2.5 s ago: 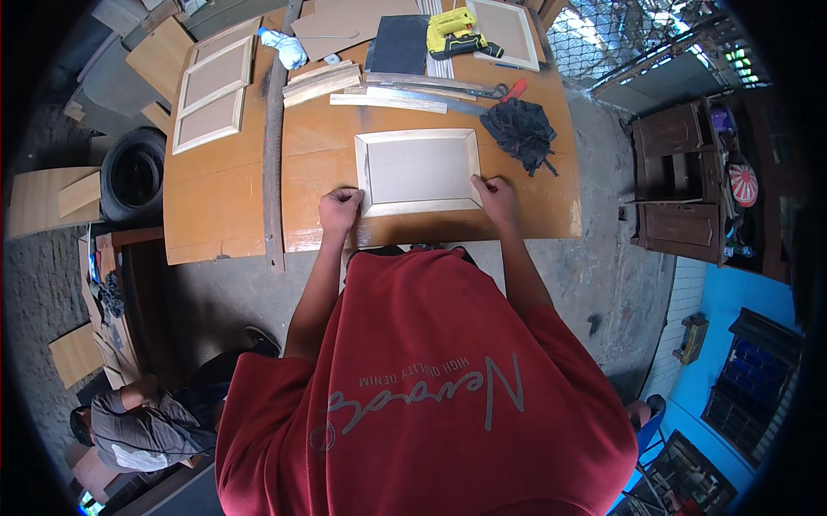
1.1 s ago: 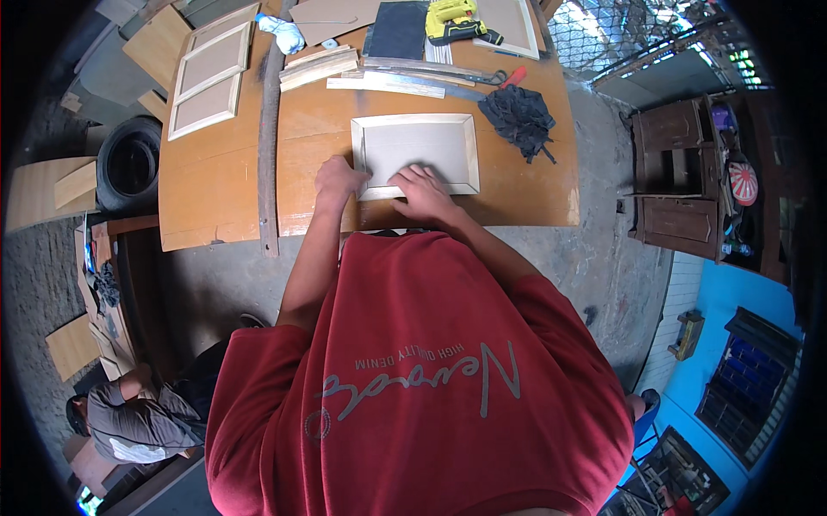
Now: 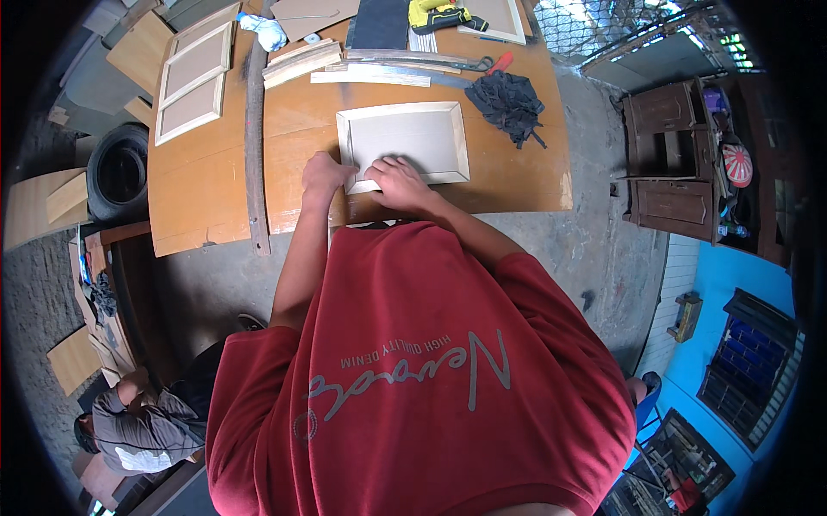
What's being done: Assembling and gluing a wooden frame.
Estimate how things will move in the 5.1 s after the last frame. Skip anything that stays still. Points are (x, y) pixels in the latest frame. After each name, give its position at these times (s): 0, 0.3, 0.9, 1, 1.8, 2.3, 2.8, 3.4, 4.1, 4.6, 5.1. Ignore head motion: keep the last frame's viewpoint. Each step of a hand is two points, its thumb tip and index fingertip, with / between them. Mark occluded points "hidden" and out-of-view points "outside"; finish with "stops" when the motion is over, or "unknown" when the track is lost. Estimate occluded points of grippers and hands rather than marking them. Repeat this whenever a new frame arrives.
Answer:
left hand: (356, 172)/(333, 172) (347, 176)/(329, 178) (367, 200)/(360, 185) (366, 201)/(359, 187) (364, 203)/(358, 188) (366, 197)/(357, 187) (359, 190)/(358, 189) (312, 162)/(311, 172) stops
right hand: (374, 195)/(370, 179) (411, 185)/(410, 165) (445, 189)/(449, 180) (444, 189)/(448, 180) (444, 196)/(444, 179) (440, 179)/(446, 186) (449, 182)/(452, 181) (470, 204)/(476, 207) stops

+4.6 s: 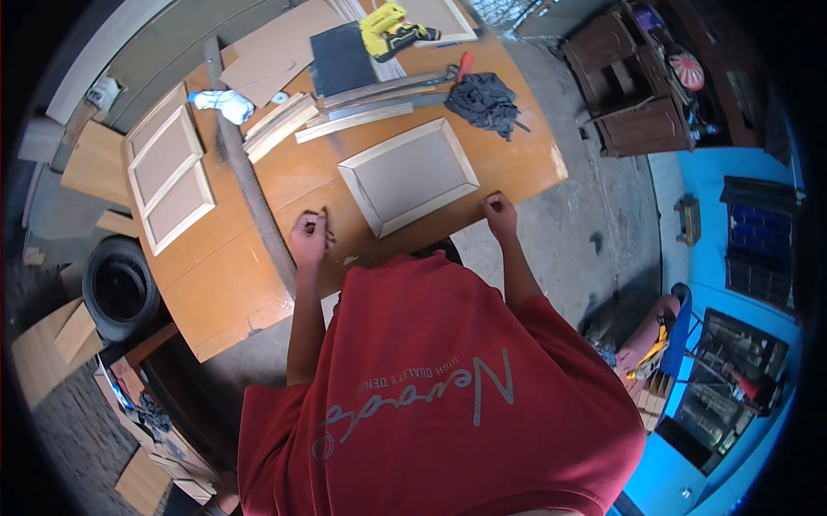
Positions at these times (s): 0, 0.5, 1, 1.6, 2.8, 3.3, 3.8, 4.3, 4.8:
white glue bottle with blue cap: (225, 103) (225, 103) (225, 103) (225, 103) (225, 103) (225, 103) (225, 108) (211, 129) (238, 212)
thin bent wire hanger: (274, 74) (274, 74) (274, 74) (274, 74) (274, 74) (274, 74) (274, 74) (248, 96) (249, 166)
left hand: (323, 211)/(324, 223) (324, 211)/(326, 223) (324, 210)/(325, 222) (323, 210)/(325, 222) (322, 209)/(325, 221) (241, 127)/(239, 139) (226, 99)/(223, 115) (205, 124)/(216, 118) (237, 205)/(249, 197)
right hand: (483, 202)/(487, 204) (484, 201)/(488, 206) (483, 200)/(487, 204) (483, 200)/(486, 204) (483, 201)/(487, 205) (482, 202)/(486, 205) (478, 208)/(484, 212) (482, 204)/(487, 207) (494, 183)/(495, 185)

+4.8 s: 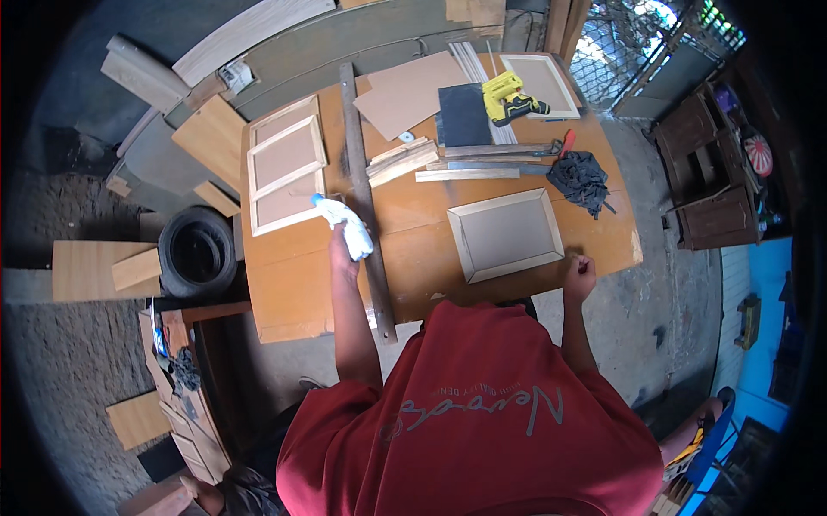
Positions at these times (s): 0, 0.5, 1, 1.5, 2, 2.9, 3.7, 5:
white glue bottle with blue cap: (345, 226) (392, 263) (387, 279) (385, 284) (390, 264) (413, 223) (401, 241) (442, 189)
thin bent wire hanger: (368, 188) (407, 212) (377, 220) (389, 155) (433, 103) stops
left hand: (343, 220)/(355, 217) (399, 261)/(405, 261) (401, 280)/(403, 277) (398, 283)/(400, 279) (404, 265)/(405, 265) (433, 256)/(429, 249) (421, 260)/(418, 251) (416, 239)/(431, 259)
right hand: (574, 255)/(574, 257) (430, 239)/(431, 213) (379, 207)/(385, 199) (399, 147)/(396, 140) (404, 210)/(398, 207) (409, 197)/(394, 213) (409, 297)/(379, 256) (442, 188)/(417, 187)

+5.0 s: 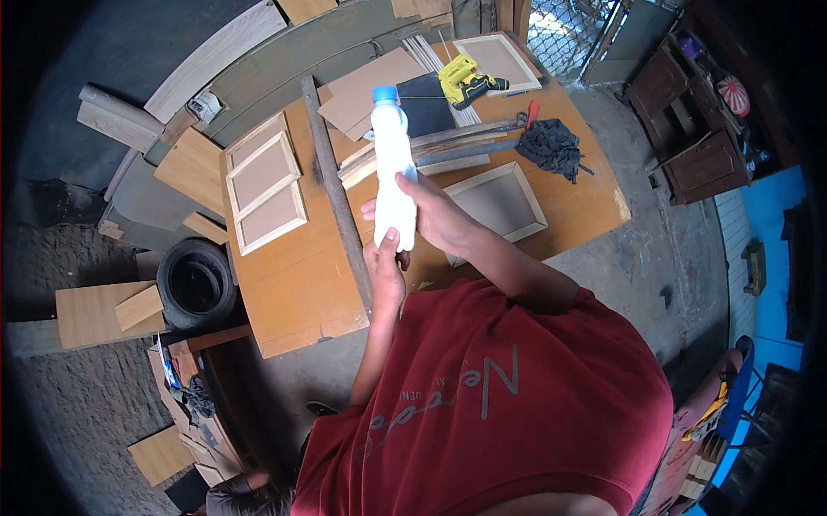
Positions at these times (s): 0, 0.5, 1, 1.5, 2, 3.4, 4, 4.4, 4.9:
white glue bottle with blue cap: (393, 170) (393, 170) (384, 184) (509, 174) (602, 180) (653, 192) (647, 182) (635, 193) (562, 190)
short mitred wooden strip: (436, 225) (436, 225) (436, 225) (436, 225) (436, 225) (436, 225) (422, 239) (422, 236) (401, 218)
left hand: (386, 228)/(406, 246) (403, 240)/(406, 245) (410, 246)/(409, 240) (464, 268)/(456, 262) (382, 252)/(387, 250) (409, 236)/(401, 232) (420, 216)/(398, 219) (411, 214)/(398, 218) (392, 208)/(385, 197)
right hand: (398, 172)/(378, 177) (373, 221)/(382, 209) (385, 232)/(383, 200) (500, 177)/(498, 160) (595, 174)/(601, 168) (634, 179)/(639, 179) (624, 169)/(627, 174) (611, 182)/(615, 185) (535, 191)/(537, 189)

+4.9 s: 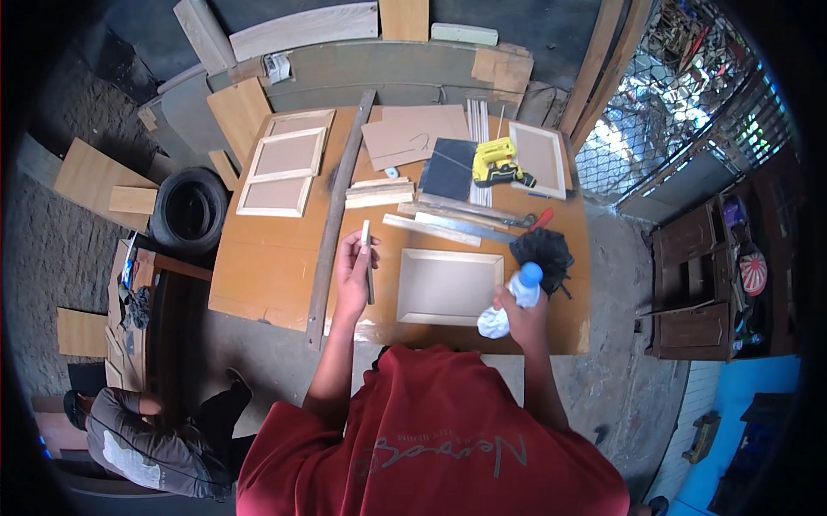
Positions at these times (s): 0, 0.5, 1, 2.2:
white glue bottle with blue cap: (512, 301) (380, 294) (376, 273) (365, 277)
short mitred wooden strip: (367, 258) (350, 275) (310, 269) (334, 292)
left hand: (366, 246)/(366, 233) (359, 282)/(364, 252) (311, 257)/(319, 277) (329, 295)/(344, 284)
right hand: (498, 290)/(502, 289) (384, 294)/(403, 281) (376, 263)/(390, 257) (518, 230)/(521, 220)

